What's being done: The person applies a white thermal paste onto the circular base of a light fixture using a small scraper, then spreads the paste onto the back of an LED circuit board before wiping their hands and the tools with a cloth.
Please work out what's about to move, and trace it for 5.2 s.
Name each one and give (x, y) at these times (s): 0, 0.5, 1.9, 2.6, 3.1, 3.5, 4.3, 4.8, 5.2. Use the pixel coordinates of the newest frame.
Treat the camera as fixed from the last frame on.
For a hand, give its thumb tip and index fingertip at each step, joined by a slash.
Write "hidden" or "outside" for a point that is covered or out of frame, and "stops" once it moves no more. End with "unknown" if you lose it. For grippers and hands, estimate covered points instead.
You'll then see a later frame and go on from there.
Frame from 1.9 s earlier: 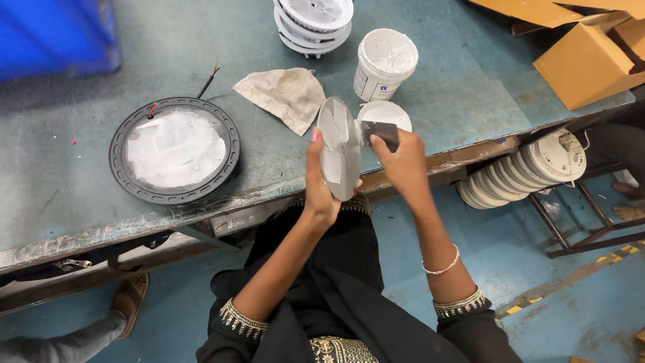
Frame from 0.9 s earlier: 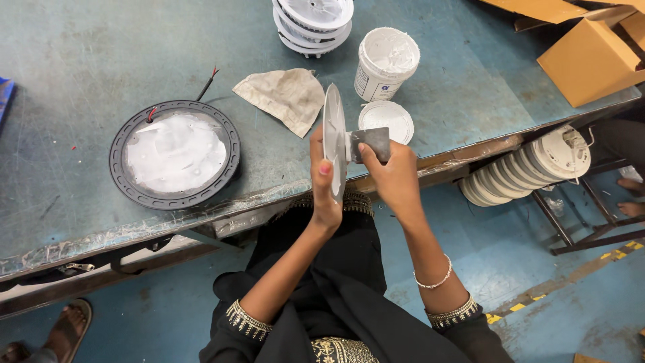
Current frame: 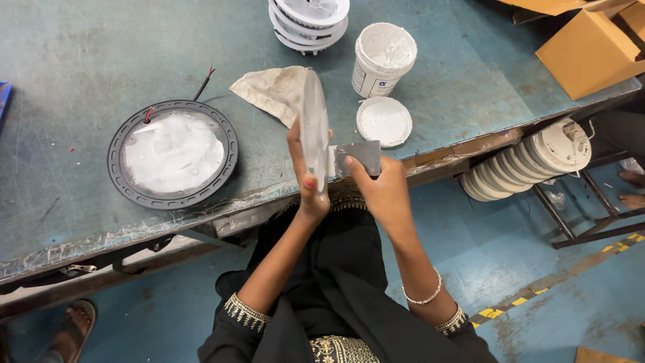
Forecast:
round LED circuit board: (314, 129) (332, 138) (312, 136) (317, 143) (320, 150) (326, 149) (305, 133) (296, 120) (293, 116)
small flat metal scraper: (355, 159) (355, 154) (328, 138) (341, 160) (322, 154) (350, 191) (349, 136) (345, 139) (338, 149)
left hand: (310, 178)/(303, 115) (339, 201)/(328, 126) (283, 142)/(312, 124) (282, 141)/(314, 120) (283, 135)/(324, 121) (277, 125)/(323, 115) (262, 123)/(301, 103) (260, 127)/(289, 100) (274, 132)/(281, 97)
right hand: (350, 160)/(351, 161) (346, 153)/(350, 161) (333, 144)/(322, 127) (343, 162)/(333, 148) (332, 158)/(316, 144) (349, 199)/(334, 185) (349, 141)/(339, 128) (340, 143)/(333, 130) (328, 155)/(331, 143)

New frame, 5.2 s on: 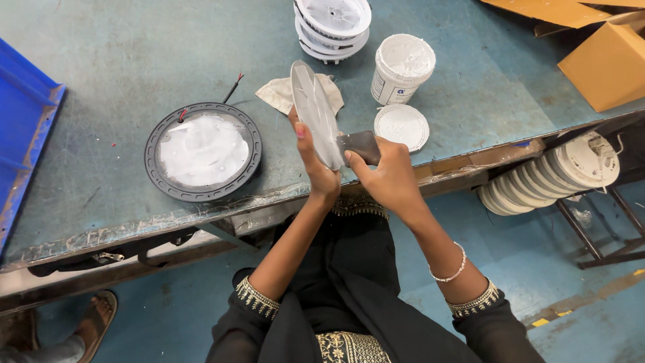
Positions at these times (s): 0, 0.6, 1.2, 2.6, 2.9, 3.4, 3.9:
round LED circuit board: (316, 116) (327, 125) (349, 131) (345, 138) stops
small flat metal scraper: (358, 148) (370, 110) (364, 109) (384, 117) (373, 112) (362, 144) (358, 132)
left hand: (298, 130)/(305, 99) (314, 150)/(327, 121) (353, 178)/(343, 117) (338, 161)/(336, 114) (339, 156)/(336, 115) (325, 132)/(346, 120) (314, 126)/(345, 118)
right hand: (348, 154)/(351, 142) (371, 105)/(359, 109) (369, 101)/(366, 123) (375, 124)/(371, 117) (363, 120)/(366, 115) (355, 149)/(353, 128) (358, 135)/(347, 117)

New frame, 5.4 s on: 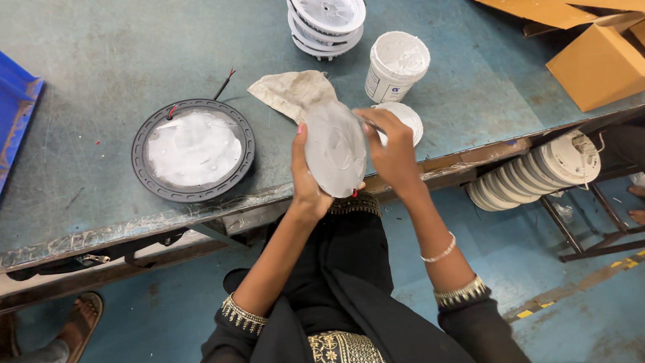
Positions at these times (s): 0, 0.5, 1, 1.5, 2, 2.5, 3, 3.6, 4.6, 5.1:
round LED circuit board: (336, 148) (333, 155) (332, 158) (329, 155) (317, 152) (310, 148) (306, 141) (298, 134) (295, 140) (306, 143)
small flat metal scraper: (371, 124) (359, 143) (342, 170) (329, 187) (332, 170) (344, 159) (353, 140) (337, 170) (324, 138) (313, 130)
left hand: (298, 128)/(341, 119) (302, 140)/(337, 132) (302, 141)/(333, 131) (291, 136)/(326, 126) (279, 132)/(316, 117) (271, 134)/(306, 119) (266, 133)/(305, 118) (259, 133)/(286, 109) (254, 138)/(288, 114) (270, 141)/(301, 118)
right hand: (366, 127)/(357, 112) (356, 148)/(348, 130) (349, 178)/(337, 157) (338, 191)/(326, 174) (340, 176)/(330, 159) (346, 162)/(340, 151) (353, 144)/(347, 132) (335, 171)/(331, 158) (324, 138)/(318, 125) (321, 146)/(308, 121)

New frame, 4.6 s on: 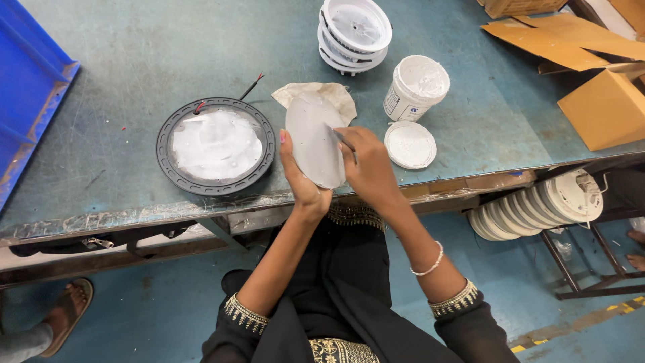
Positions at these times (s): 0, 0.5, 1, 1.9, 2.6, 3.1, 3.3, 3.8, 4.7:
round LED circuit board: (316, 140) (326, 144) (333, 146) (332, 152) (310, 154) (306, 156) (307, 154) (309, 152) (330, 150)
small flat metal scraper: (344, 142) (335, 132) (344, 116) (357, 126) (444, 64) (422, 73) (428, 73) (424, 67) (443, 69)
left hand: (279, 133)/(313, 115) (293, 138)/(323, 120) (302, 138)/(332, 120) (288, 130)/(330, 121) (265, 135)/(306, 123) (262, 136)/(303, 126) (262, 135)/(301, 125) (265, 132)/(305, 122) (288, 126)/(328, 118)
right hand: (344, 142)/(340, 129) (340, 149)/(332, 124) (344, 146)/(337, 115) (361, 137)/(357, 122) (444, 68)/(451, 51) (424, 72)/(430, 56) (432, 70)/(443, 57) (427, 69)/(442, 55) (449, 68)/(451, 60)

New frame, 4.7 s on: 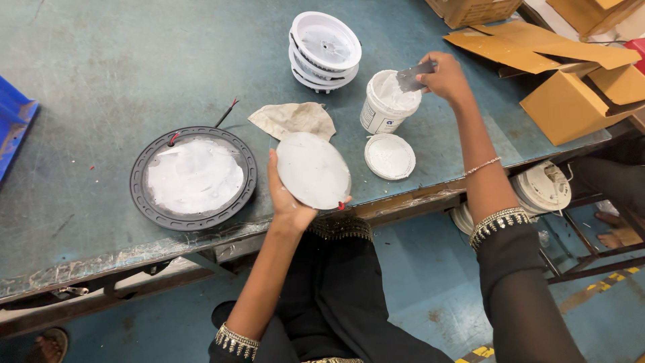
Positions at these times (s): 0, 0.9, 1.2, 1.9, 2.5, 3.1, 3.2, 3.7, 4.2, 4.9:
round LED circuit board: (313, 170) (336, 166) (339, 162) (342, 163) (348, 174) (344, 176) (341, 178) (342, 175) (337, 171) (278, 149)
small flat metal scraper: (413, 78) (402, 85) (414, 79) (353, 138) (369, 152) (368, 152) (361, 167) (353, 159) (369, 151) (366, 150)
left hand: (268, 151)/(307, 139) (295, 145)/(332, 136) (296, 146)/(337, 135) (305, 149)/(339, 137) (319, 158)/(353, 154) (316, 160)/(349, 155) (314, 160)/(344, 154) (321, 157)/(346, 152) (306, 155)/(339, 148) (228, 138)/(274, 116)
right hand: (419, 77)/(419, 69) (407, 88)/(404, 77) (420, 82)/(419, 71) (358, 151)/(352, 132) (367, 157)/(359, 140) (368, 157)/(359, 142) (365, 172)/(356, 158) (349, 162)/(347, 150) (368, 157)/(362, 145) (364, 152)/(365, 143)

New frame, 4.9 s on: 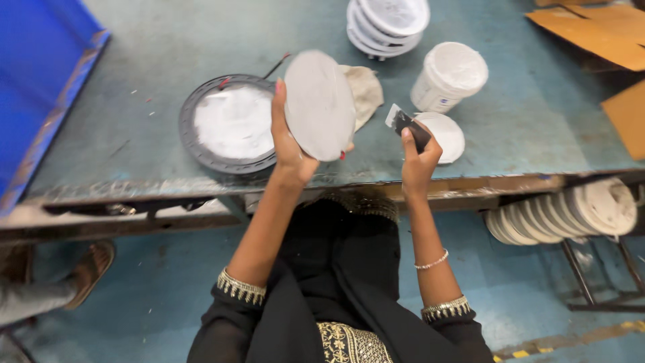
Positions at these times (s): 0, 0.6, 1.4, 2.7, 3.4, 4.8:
round LED circuit board: (319, 106) (211, 98) (216, 107) (248, 129) (294, 139) (288, 149)
small flat metal scraper: (407, 127) (387, 126) (455, 150) (402, 152) (413, 149) (413, 149)
left hand: (273, 85)/(322, 71) (137, 97)/(186, 64) (162, 118)/(191, 81) (223, 122)/(256, 95) (274, 175)/(296, 126) (310, 205)/(294, 125)
right hand: (405, 129)/(408, 120) (395, 134)/(398, 123) (458, 153)/(468, 151) (381, 150)/(400, 141) (387, 148)/(385, 142) (329, 173)/(322, 174)

